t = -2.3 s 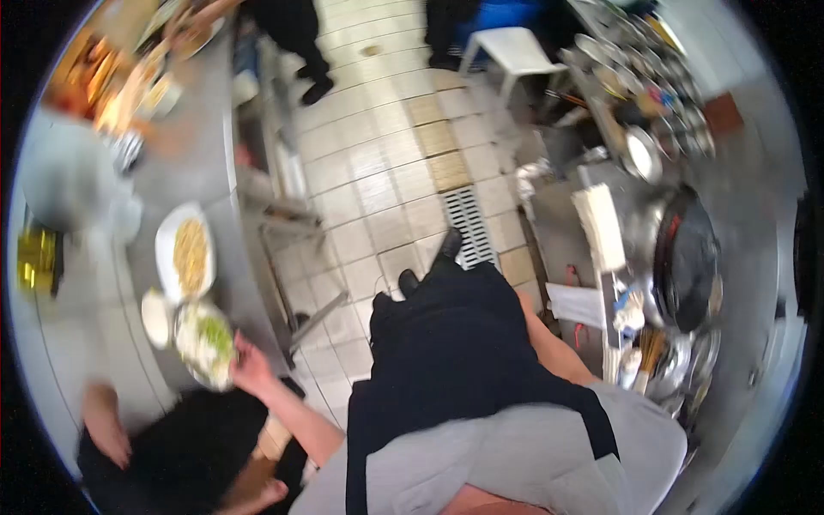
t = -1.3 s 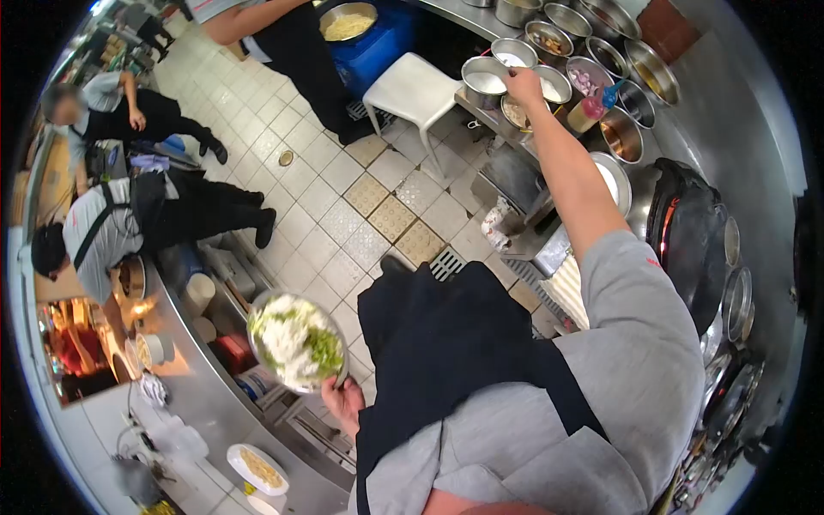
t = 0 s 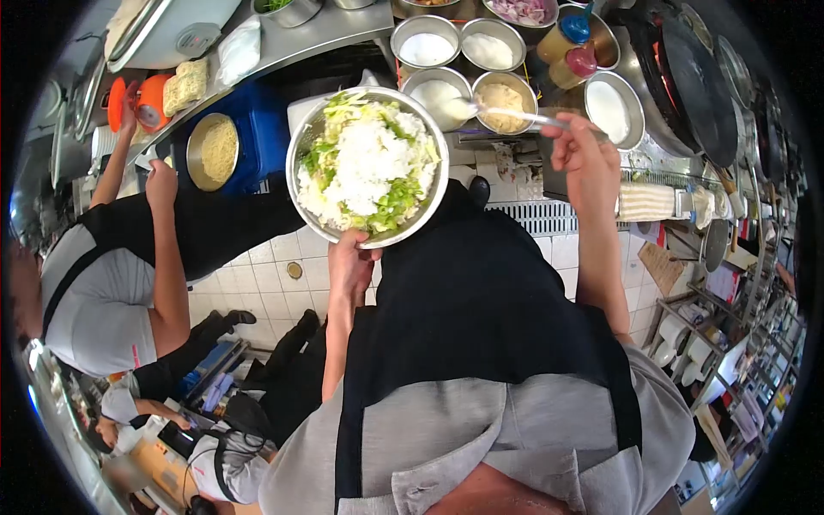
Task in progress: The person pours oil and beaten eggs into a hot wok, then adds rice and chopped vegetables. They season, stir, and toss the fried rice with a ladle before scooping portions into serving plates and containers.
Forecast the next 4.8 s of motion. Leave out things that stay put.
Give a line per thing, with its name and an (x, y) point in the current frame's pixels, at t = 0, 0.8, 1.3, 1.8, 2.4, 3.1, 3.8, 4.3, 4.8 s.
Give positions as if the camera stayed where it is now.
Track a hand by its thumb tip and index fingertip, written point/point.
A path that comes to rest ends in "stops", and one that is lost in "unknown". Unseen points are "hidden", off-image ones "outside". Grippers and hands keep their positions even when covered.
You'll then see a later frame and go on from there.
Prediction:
wide steel mixing bowl: (367, 167) (369, 171) (367, 176) (357, 174) (344, 143) (341, 125) (356, 96) (371, 84) (396, 89)
small metal seasoning spoon: (500, 112) (535, 107) (451, 106) (452, 109) (443, 56) (441, 58) (498, 60) (499, 65) (525, 114)
left hand: (361, 232)/(362, 217) (365, 233)/(366, 220) (363, 237)/(365, 227) (356, 230)/(356, 218) (340, 202)/(341, 190) (335, 183)/(338, 173) (343, 158)/(345, 147) (342, 145)/(347, 135) (346, 139)/(346, 138)
right hand: (577, 122)/(558, 116) (576, 118)/(565, 111) (473, 106)/(469, 102) (475, 103)/(469, 102) (458, 48)/(458, 47) (464, 51)/(459, 52) (522, 62)/(519, 62) (525, 67)/(520, 68) (549, 131)/(547, 127)

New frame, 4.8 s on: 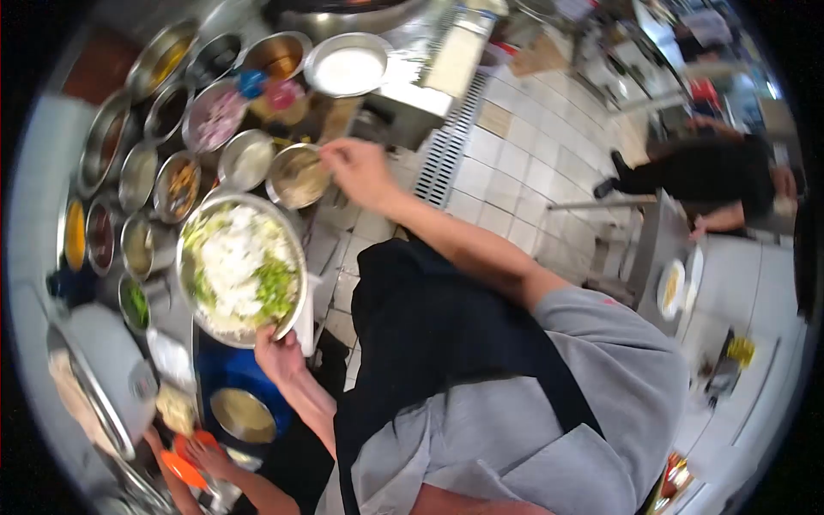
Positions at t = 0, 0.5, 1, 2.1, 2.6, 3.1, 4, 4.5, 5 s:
wide steel mixing bowl: (241, 269) (337, 238) (620, 207) (692, 252) hidden hidden hidden hidden hidden
small metal seasoning spoon: (306, 165) hidden hidden hidden hidden hidden (307, 181) stops
long steel ladle with wooden handle: hidden outside outside outside outside outside (190, 22) (211, 12) outside
left hand: (267, 323)/(266, 322) (329, 308)/(328, 296) (582, 228)/(583, 231) (653, 213)/(643, 208) (458, 154)/(442, 147) (500, 225)/(496, 230) (452, 256)/(441, 260) (453, 262)/(448, 264) (446, 265)/(442, 265)
right hand: (326, 155)/(324, 152) (479, 214)/(484, 196) (670, 296)/(660, 292) (655, 251)/(648, 248) (609, 91)/(603, 91) outside outside outside outside

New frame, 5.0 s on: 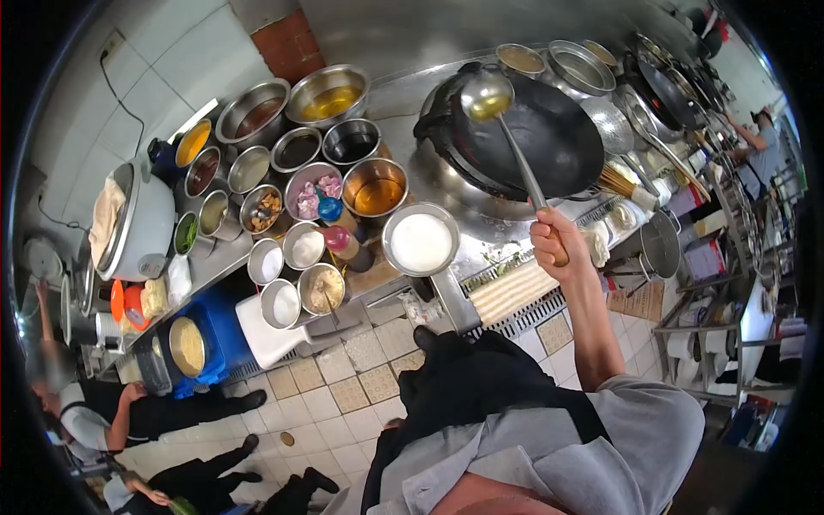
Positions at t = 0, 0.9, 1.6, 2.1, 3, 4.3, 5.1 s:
long steel ladle with wooden handle: (518, 157) (594, 212) (191, 159) (166, 178) (165, 174) (578, 197) (631, 195)
left hand: (399, 418)/(398, 415) (392, 437)/(386, 430) (329, 422)/(332, 420) (334, 429)/(335, 426) (320, 416)/(324, 413) (399, 438)/(399, 436) (434, 379)/(433, 375)
right hand: (542, 209)/(536, 207) (591, 278)/(595, 251) (214, 180)/(219, 176) (169, 186)/(170, 185) (166, 170)/(171, 171) (606, 202)/(603, 206) (629, 236)/(626, 230)

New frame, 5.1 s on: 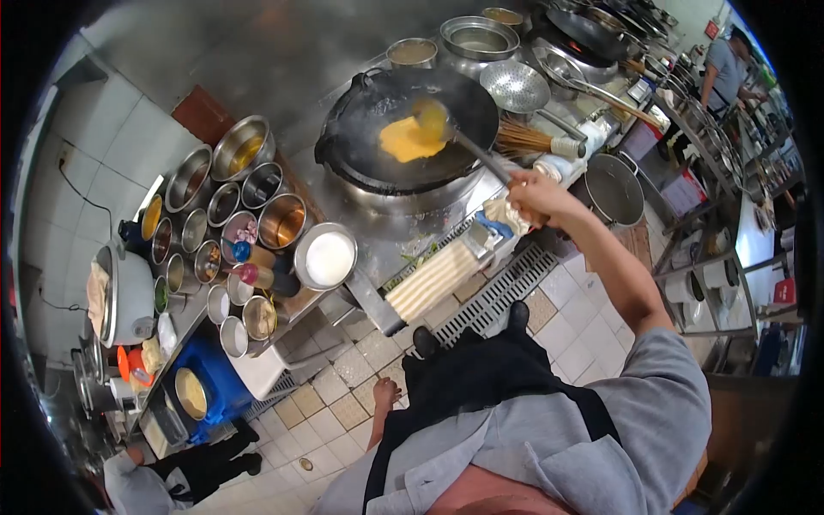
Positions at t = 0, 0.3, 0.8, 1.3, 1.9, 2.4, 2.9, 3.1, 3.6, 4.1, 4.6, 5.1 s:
long steel ladle with wooden handle: (474, 151) (466, 132) (484, 129) (478, 127) (492, 111) (504, 114) (508, 126) (488, 111) (487, 109) (501, 128) (523, 137) (579, 132)
large black wok: (409, 129) (409, 129) (409, 129) (409, 129) (409, 129) (409, 129) (409, 129) (409, 129) (409, 129) (409, 129) (413, 127) (453, 143)
left hand: (394, 382)/(394, 378) (454, 401)/(450, 403) (484, 407)/(479, 406) (510, 389)/(503, 385) (535, 274)/(524, 274) (545, 233)/(533, 221) (549, 243)/(532, 226) (559, 237)/(539, 225) (583, 222)/(577, 219) (509, 175)/(494, 162) (497, 156)/(486, 161) (547, 140)/(537, 154)
right hand: (509, 194)/(507, 189) (513, 163)/(501, 156) (523, 153)/(524, 153) (519, 152)/(520, 154) (538, 147)/(524, 135) (556, 154)/(534, 136) (560, 155)/(538, 144) (539, 136)/(519, 129) (532, 147)/(516, 136) (541, 171)/(530, 165) (578, 174)/(561, 164) (607, 160)/(598, 143)

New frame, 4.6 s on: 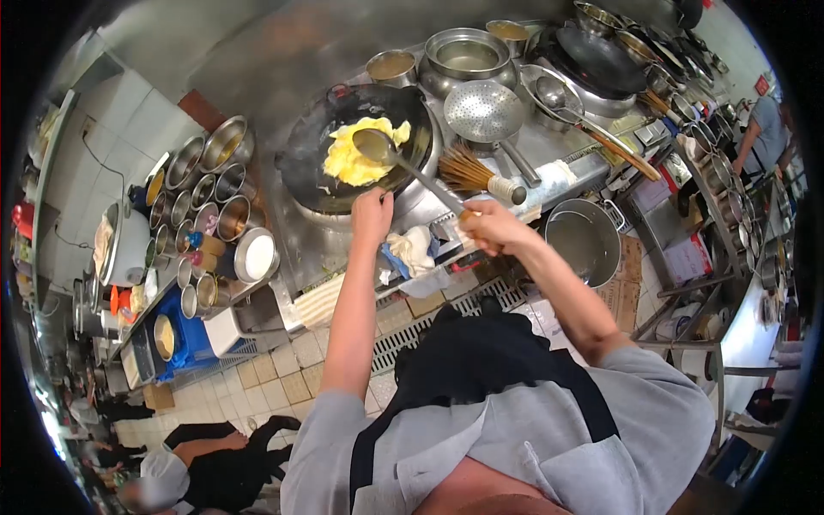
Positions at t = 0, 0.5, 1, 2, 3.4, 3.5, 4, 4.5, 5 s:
wide steel mixing bowl: hidden hidden hidden outside outside (333, 487) (328, 129) (353, 93) (334, 514)
long steel ladle with wooden handle: (420, 178) (523, 174) (512, 171) (534, 189) (508, 195) (513, 192) (525, 153) (465, 118) (417, 127)
large black wok: (357, 148) (372, 173) (361, 172) (358, 150) stops
left hand: (389, 196)/(381, 198) (401, 192)/(387, 207) (408, 215)/(397, 229) (396, 319)/(381, 314) outside (376, 485)/(373, 485) (299, 152)/(299, 154) (329, 128)/(323, 129) outside
right hand: (461, 231)/(456, 214) (539, 214)/(538, 190) (530, 225)/(535, 200) (462, 277)/(463, 278) (529, 214)/(526, 218) (522, 220)/(525, 221) (560, 232)/(560, 226) (540, 177)/(525, 149) (504, 157)/(483, 133)

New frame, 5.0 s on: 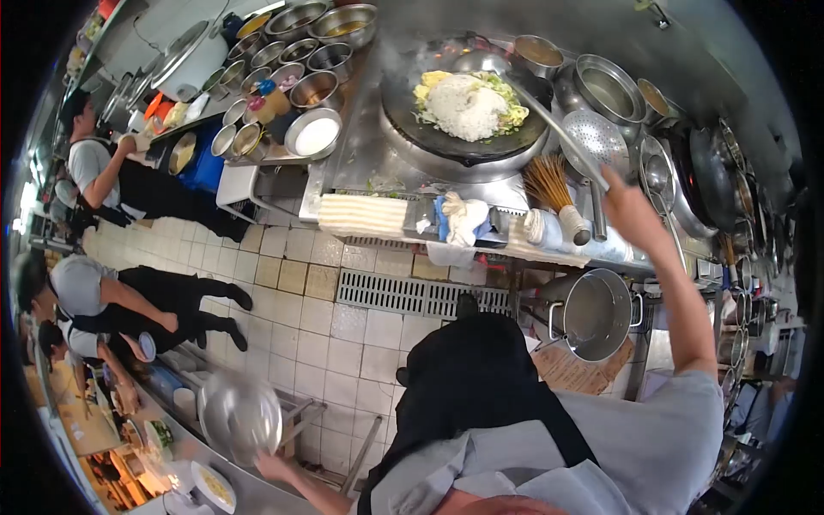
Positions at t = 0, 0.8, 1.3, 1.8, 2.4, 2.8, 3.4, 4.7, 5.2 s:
long steel ladle with wooden handle: (546, 118) (501, 121) (507, 102) (518, 105) (496, 122) (514, 147) (508, 133) (527, 53) (547, 114)
large black wok: (466, 103) (466, 103) (466, 103) (466, 103) (467, 104) (471, 110) (467, 99) (462, 122) (463, 127)
crumpled white cloth: (462, 218) (462, 218) (471, 213) (440, 210) (450, 163) (447, 176) (446, 161) (432, 216) (430, 192)
left hand: (261, 445)/(267, 446) (296, 442)/(303, 440) (478, 231)/(461, 198) (438, 187)/(453, 191) (450, 147)/(455, 151) (446, 167)/(450, 168) (450, 148)/(454, 151) (436, 203)/(441, 199) (439, 176)/(442, 175)
right hand: (604, 199)/(600, 166) (525, 176)/(524, 143) (542, 152)/(536, 133) (562, 182)/(560, 153) (527, 184)/(529, 165) (568, 221)/(565, 186) (536, 181)/(535, 170) outside/(607, 3) (644, 95)/(645, 109)

